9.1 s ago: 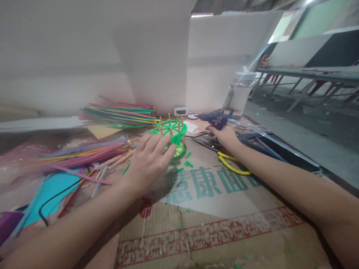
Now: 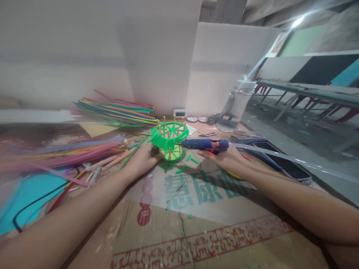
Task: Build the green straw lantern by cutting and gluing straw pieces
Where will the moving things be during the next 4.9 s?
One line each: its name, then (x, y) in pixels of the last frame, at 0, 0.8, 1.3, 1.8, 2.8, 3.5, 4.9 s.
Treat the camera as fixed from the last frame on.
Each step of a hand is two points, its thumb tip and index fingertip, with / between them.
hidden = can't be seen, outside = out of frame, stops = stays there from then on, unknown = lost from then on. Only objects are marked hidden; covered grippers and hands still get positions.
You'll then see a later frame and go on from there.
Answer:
blue hot glue gun: (207, 146) (200, 116) (197, 122) stops
short green straw piece: (188, 158) (188, 158) (188, 158) (188, 158) (176, 145) (178, 142) (175, 141)
right hand: (196, 152)/(195, 147) (197, 123)/(200, 123) (204, 130)/(206, 130) (191, 155)/(188, 157) (174, 147)/(178, 152) (179, 143)/(183, 148) (173, 149)/(174, 135)

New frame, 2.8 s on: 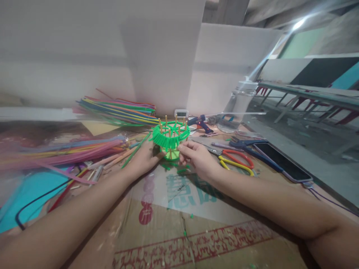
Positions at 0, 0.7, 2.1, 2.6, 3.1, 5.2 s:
right hand: (176, 146)/(180, 151) (181, 142)/(185, 148) (175, 149)/(176, 135) (180, 149)/(175, 142) (185, 146)/(183, 144) (187, 126)/(183, 132)

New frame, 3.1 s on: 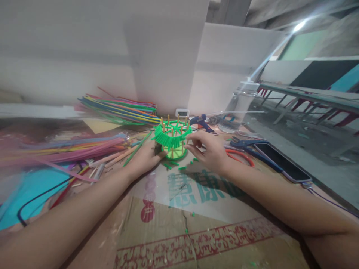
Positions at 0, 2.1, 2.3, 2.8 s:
right hand: (187, 145)/(186, 143) (189, 125)/(185, 131) (189, 128)/(183, 133) (188, 125)/(191, 130)

